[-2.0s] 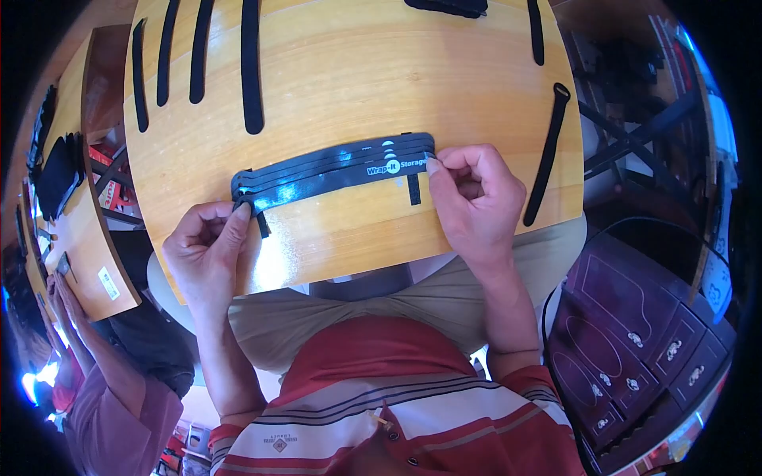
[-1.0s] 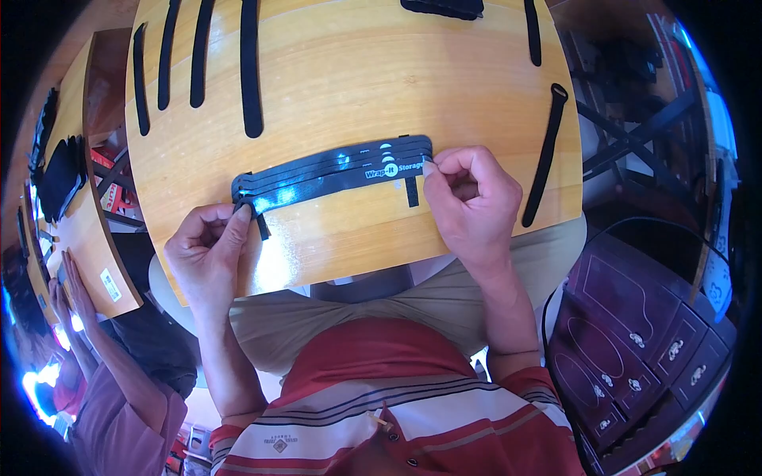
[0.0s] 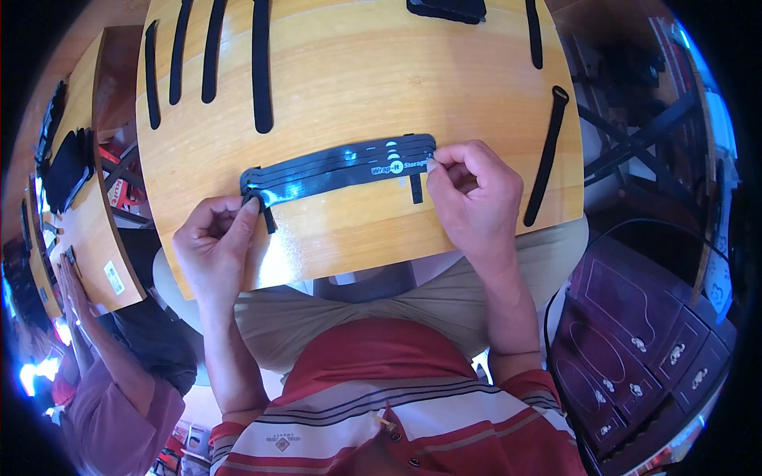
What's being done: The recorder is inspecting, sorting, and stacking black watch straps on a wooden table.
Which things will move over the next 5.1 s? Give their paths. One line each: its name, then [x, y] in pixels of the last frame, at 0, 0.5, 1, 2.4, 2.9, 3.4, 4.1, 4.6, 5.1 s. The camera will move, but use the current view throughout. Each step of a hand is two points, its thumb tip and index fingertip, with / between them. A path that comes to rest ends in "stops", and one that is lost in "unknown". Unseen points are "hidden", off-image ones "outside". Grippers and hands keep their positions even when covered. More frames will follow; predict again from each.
gray and black logo strap: [261, 59] [261, 59] [261, 59] [261, 59] [261, 59] [276, 51] [375, 435] [344, 407] [322, 267]
left hand: [252, 204]/[247, 204] [257, 201]/[252, 202] [258, 202]/[251, 202] [288, 236]/[254, 188] [262, 91]/[245, 79] [263, 88]/[246, 72] [324, 304]/[351, 265] [314, 327]/[316, 308] [269, 252]/[269, 236]
right hand: [438, 163]/[442, 160] [441, 165]/[441, 156] [438, 164]/[440, 156] [393, 200]/[414, 137] [393, 195]/[410, 134] [396, 197]/[402, 150] [379, 324]/[369, 325] [413, 317]/[431, 331] [440, 206]/[436, 188]

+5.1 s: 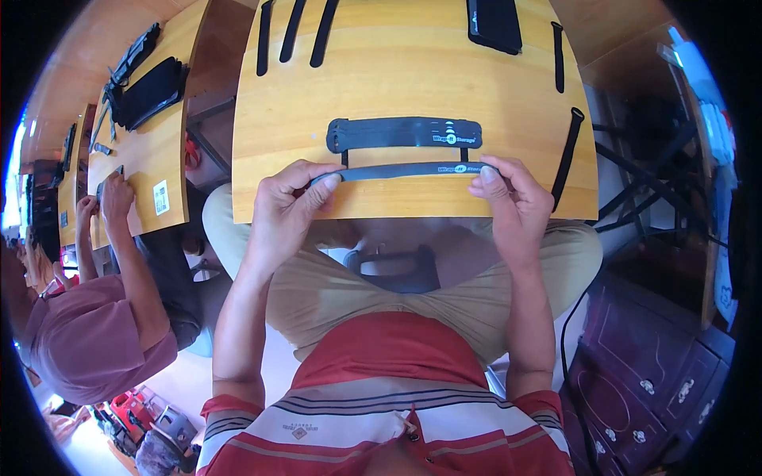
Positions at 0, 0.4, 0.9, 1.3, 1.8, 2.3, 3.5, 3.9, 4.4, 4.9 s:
gray and black logo strap: [399, 169] [395, 136] [393, 127] [396, 126] [402, 124] [410, 124] [414, 130] [413, 133] [412, 137] [410, 140]
left hand: [339, 184]/[340, 176] [337, 160]/[336, 163] [336, 155]/[333, 156] [335, 155]/[335, 156] [329, 156]/[327, 154] stops
right hand: [482, 171]/[480, 161] [484, 156]/[486, 146] [485, 152]/[487, 144] [489, 155]/[489, 144] [483, 156]/[484, 144] [482, 156]/[481, 146] [479, 155]/[481, 147] [476, 155]/[485, 153] [477, 154]/[484, 154] [480, 154]/[480, 144]

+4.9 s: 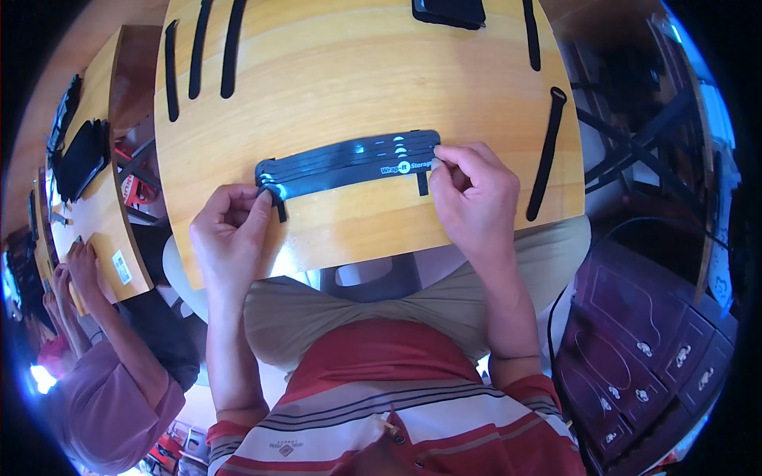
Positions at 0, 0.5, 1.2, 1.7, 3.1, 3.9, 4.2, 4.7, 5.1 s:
gray and black logo strap: [232, 42] [232, 42] [232, 42] [232, 42] [353, 57] [444, 167] [432, 194] [363, 183] [359, 182]
left hand: [265, 195]/[260, 193] [254, 190]/[246, 190] [316, 235]/[291, 183] [240, 100]/[221, 82] [308, 86]/[308, 88] [325, 32]/outside [364, 227]/[373, 190] [282, 225]/[289, 216] [275, 215]/[275, 204]
right hand: [443, 164]/[442, 151] [443, 171]/[442, 151] [376, 210]/[378, 159] [357, 282]/[359, 252] [353, 104]/[343, 77] [500, 194]/[493, 169] [512, 235]/[499, 201] [459, 188]/[448, 167] [451, 178]/[449, 164]

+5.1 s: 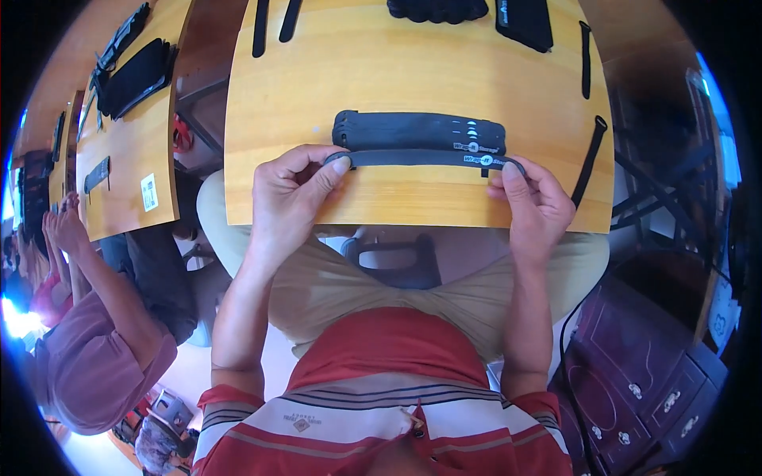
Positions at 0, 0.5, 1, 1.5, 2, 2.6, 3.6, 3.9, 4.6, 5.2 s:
left hand: [345, 163]/[345, 155] [342, 156]/[340, 158] [336, 155]/[332, 154] [335, 157]/[330, 156] [332, 158]/[327, 157] [331, 157]/[327, 157] stops

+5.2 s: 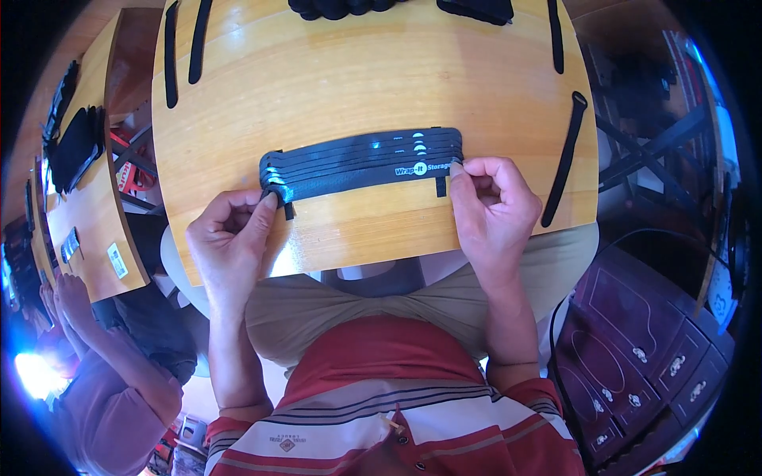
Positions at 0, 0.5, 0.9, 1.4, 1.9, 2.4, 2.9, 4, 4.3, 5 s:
gray and black logo strap: [199, 35] [199, 35] [199, 35] [199, 35] [199, 35] [199, 35] [217, 5] [283, 294] [295, 293] [359, 203]
left hand: [269, 196]/[265, 194] [271, 199]/[266, 198] [274, 194]/[270, 196] [271, 200]/[274, 176] [364, 233]/[326, 168] [227, 156]/[209, 135] [205, 48]/[203, 34] [254, 264]/[247, 237] [195, 270]/[193, 261] [270, 213]/[265, 206]
right hand: [457, 167]/[466, 172] [455, 167]/[465, 172] [457, 162]/[464, 164] [457, 160]/[462, 158] [365, 207]/[365, 158] [411, 201]/[428, 142] [408, 205]/[424, 146] [369, 300]/[363, 293] [412, 281]/[411, 273] [467, 189]/[466, 173]

